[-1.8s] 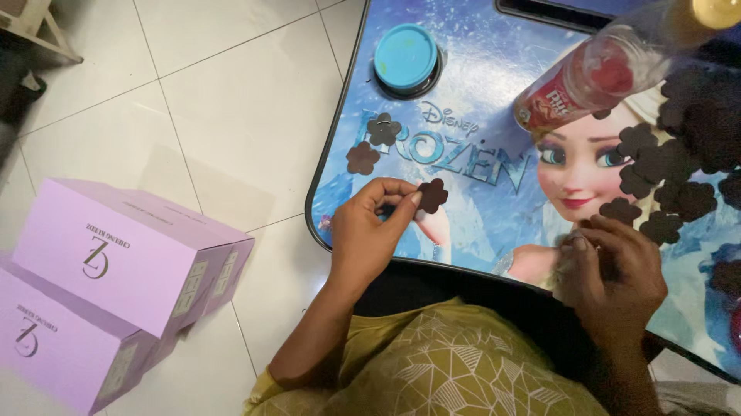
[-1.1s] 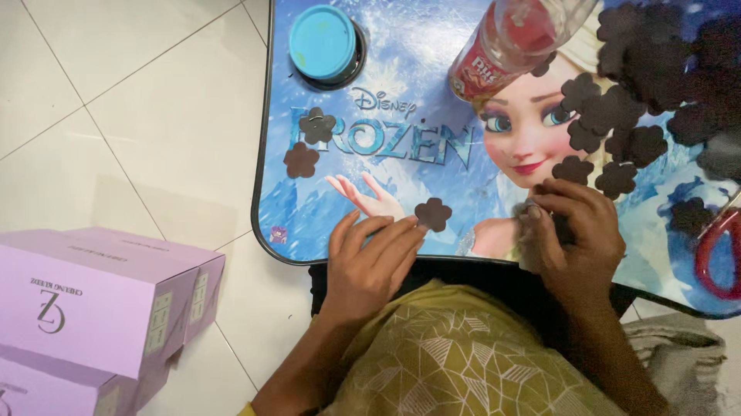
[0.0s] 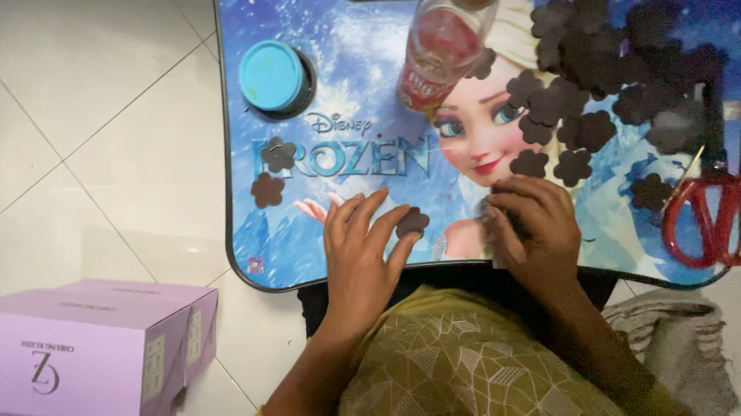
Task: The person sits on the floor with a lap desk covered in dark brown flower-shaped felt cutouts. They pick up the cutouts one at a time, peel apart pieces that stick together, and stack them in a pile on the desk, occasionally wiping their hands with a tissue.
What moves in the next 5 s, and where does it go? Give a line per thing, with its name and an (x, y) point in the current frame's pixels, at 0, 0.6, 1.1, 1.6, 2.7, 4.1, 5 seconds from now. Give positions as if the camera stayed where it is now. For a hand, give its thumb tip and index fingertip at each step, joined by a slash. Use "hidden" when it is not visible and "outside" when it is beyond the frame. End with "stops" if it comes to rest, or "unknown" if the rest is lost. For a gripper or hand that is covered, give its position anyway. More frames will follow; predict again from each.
dark brown flower cutout: (412, 223) (442, 216) (437, 217) (441, 214) (434, 219) (518, 141) (518, 141)
stained white tissue: (492, 231) hidden hidden (477, 235) hidden (584, 238) (584, 238)
left hand: (417, 235)/(406, 204) (437, 232)/(434, 215) (435, 230)/(430, 216) (434, 225)/(438, 216) (425, 256)/(420, 232) (528, 194)/(527, 149) (532, 202)/(544, 164)
right hand: (491, 210)/(495, 198) (461, 229)/(454, 211) (457, 224)/(452, 206) (483, 234)/(486, 226) (444, 241)/(439, 224) (737, 233)/outside outside

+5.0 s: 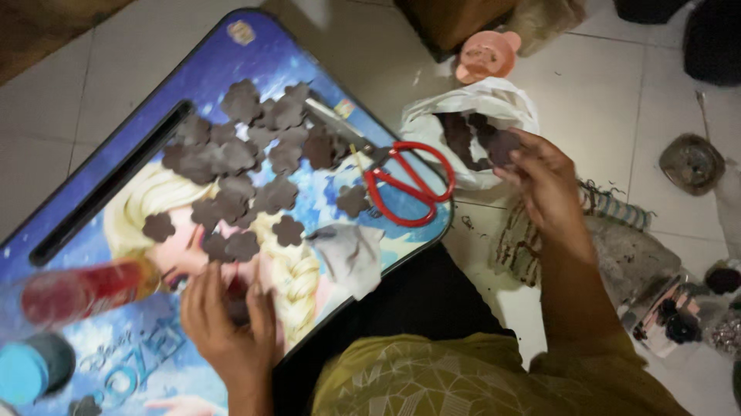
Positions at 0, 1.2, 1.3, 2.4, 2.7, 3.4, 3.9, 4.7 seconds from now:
small stack of brown flower cutouts: (502, 148) (149, 403) (150, 403) (142, 406) stops
stained white tissue: (347, 259) (327, 255) (330, 255) (270, 317) (253, 333) hidden hidden hidden
left hand: (258, 285)/(218, 267) outside outside (225, 380)/(196, 367) (225, 383)/(197, 367) (224, 381)/(196, 368) (227, 381)/(199, 366) (222, 380)/(193, 365)
right hand: (515, 153)/(509, 131) (287, 266)/(278, 238) (291, 269)/(279, 239) (215, 353)/(196, 352) (211, 353)/(202, 352) (194, 341)/(185, 341) (189, 347)/(177, 347) (222, 357)/(212, 352)

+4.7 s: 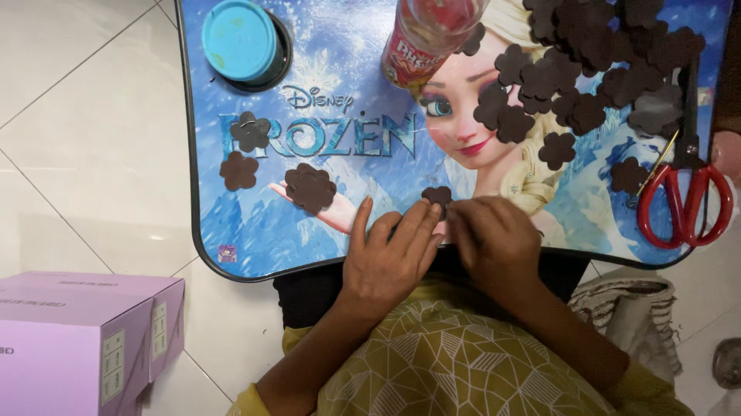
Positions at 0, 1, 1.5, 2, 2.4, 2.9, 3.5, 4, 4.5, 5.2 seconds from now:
dark brown flower cutout: (437, 201) (441, 206) (440, 202) (448, 207) (447, 216) (445, 212) (439, 209) (443, 212) stops
stained white tissue: hidden hidden hidden (488, 220) (482, 217) (477, 213) (469, 211) (463, 209) (480, 220) (477, 226)
left hand: (434, 236)/(433, 205) (429, 206)/(434, 187) (431, 204)/(434, 184) (432, 207)/(432, 196) (429, 250)/(432, 230) (443, 252)/(442, 219) (440, 250)/(437, 220) (442, 250)/(440, 219) (442, 246)/(445, 220) (437, 221)/(441, 207)
right hand: (453, 219)/(460, 210) (467, 210)/(470, 203) (449, 215)/(454, 211) (493, 193)/(497, 189) (484, 197)/(489, 192) (466, 202)/(471, 197) (444, 203)/(446, 194) (459, 198)/(462, 191) (481, 201)/(485, 195) (470, 210)/(472, 204)

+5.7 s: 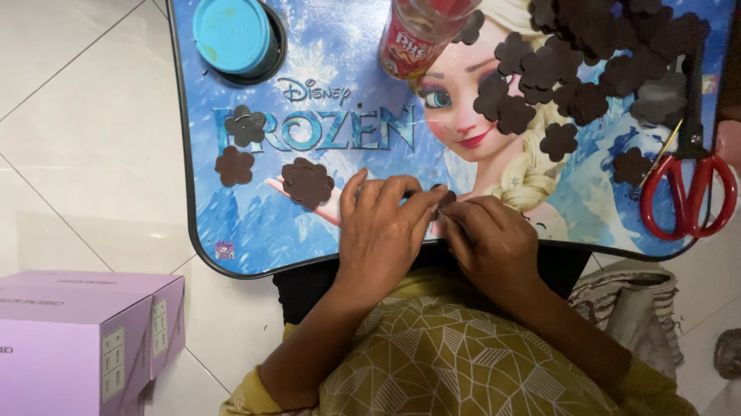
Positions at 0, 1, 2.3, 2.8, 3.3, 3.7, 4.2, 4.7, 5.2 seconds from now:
stained white tissue: hidden hidden outside (595, 0) (583, 54) (537, 111) (472, 191) (424, 215) (426, 224)
plastic bottle with red label and yellow cap: (421, 29) (421, 29) (421, 29) outside (507, 26) (441, 16) (436, 33) stops
left hand: (431, 209)/(440, 188) (433, 206)/(426, 190) (433, 213)/(443, 191) (287, 211)/(269, 191) (322, 209)/(305, 190) (323, 209)/(308, 190) (416, 231)/(411, 214) (402, 228)/(401, 210) (402, 226)/(399, 208)
right hand: (446, 221)/(453, 211) (448, 195)/(453, 191) outside outside outside outside (480, 165)/(478, 148) (433, 217)/(427, 201) (425, 232)/(425, 220)

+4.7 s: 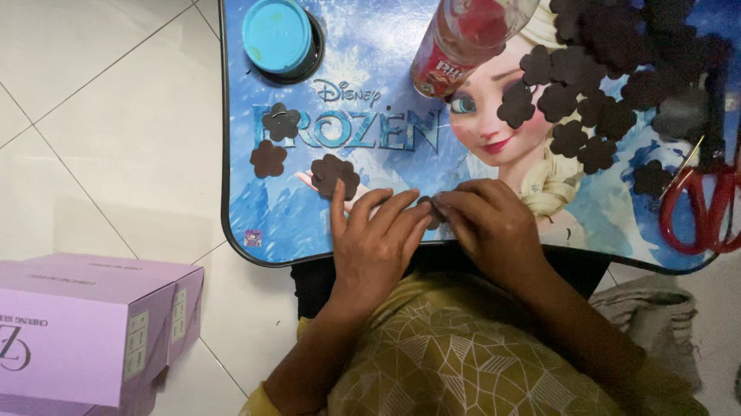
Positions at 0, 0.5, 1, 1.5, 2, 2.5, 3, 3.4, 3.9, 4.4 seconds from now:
stained white tissue: (445, 211) (446, 220) (447, 229) (459, 231) (472, 233) (459, 254) (454, 240) (451, 228) (487, 223) (478, 226)
left hand: (423, 223)/(423, 206) (423, 221)/(421, 203) (421, 223)/(419, 205) (422, 221)/(411, 203) (422, 221)/(413, 207) (429, 207)/(420, 194) (427, 230)/(410, 204) (428, 232)/(408, 203) (432, 225)/(427, 219) (440, 246)/(433, 219)
right hand: (453, 215)/(448, 198) (444, 229)/(445, 216) (446, 231)/(448, 222) (437, 208)/(438, 196) (473, 203)/(477, 196) (460, 244)/(458, 232) (433, 213)/(432, 200) (440, 196)/(441, 189) (492, 189)/(492, 182) (478, 201)/(476, 190)

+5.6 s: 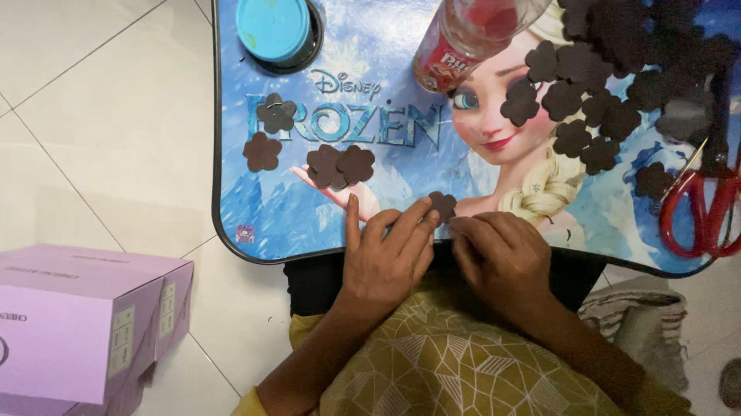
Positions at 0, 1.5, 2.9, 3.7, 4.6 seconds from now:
dark brown flower cutout: (441, 208) (437, 208) (528, 173) stops
dark brown flower cutout: (355, 164) (355, 164) (397, 159) (504, 200) (500, 176)
stained white tissue: hidden (447, 226) (556, 226) (550, 230) (508, 226)
left hand: (427, 238)/(430, 213) (431, 249)/(430, 224) (381, 174)/(362, 136) (487, 196)/(481, 187) (467, 184)/(468, 167)
right hand: (454, 236)/(458, 224) (435, 200)/(431, 194) (586, 205)/(587, 200) (571, 207)/(573, 198) (506, 217)/(506, 207)

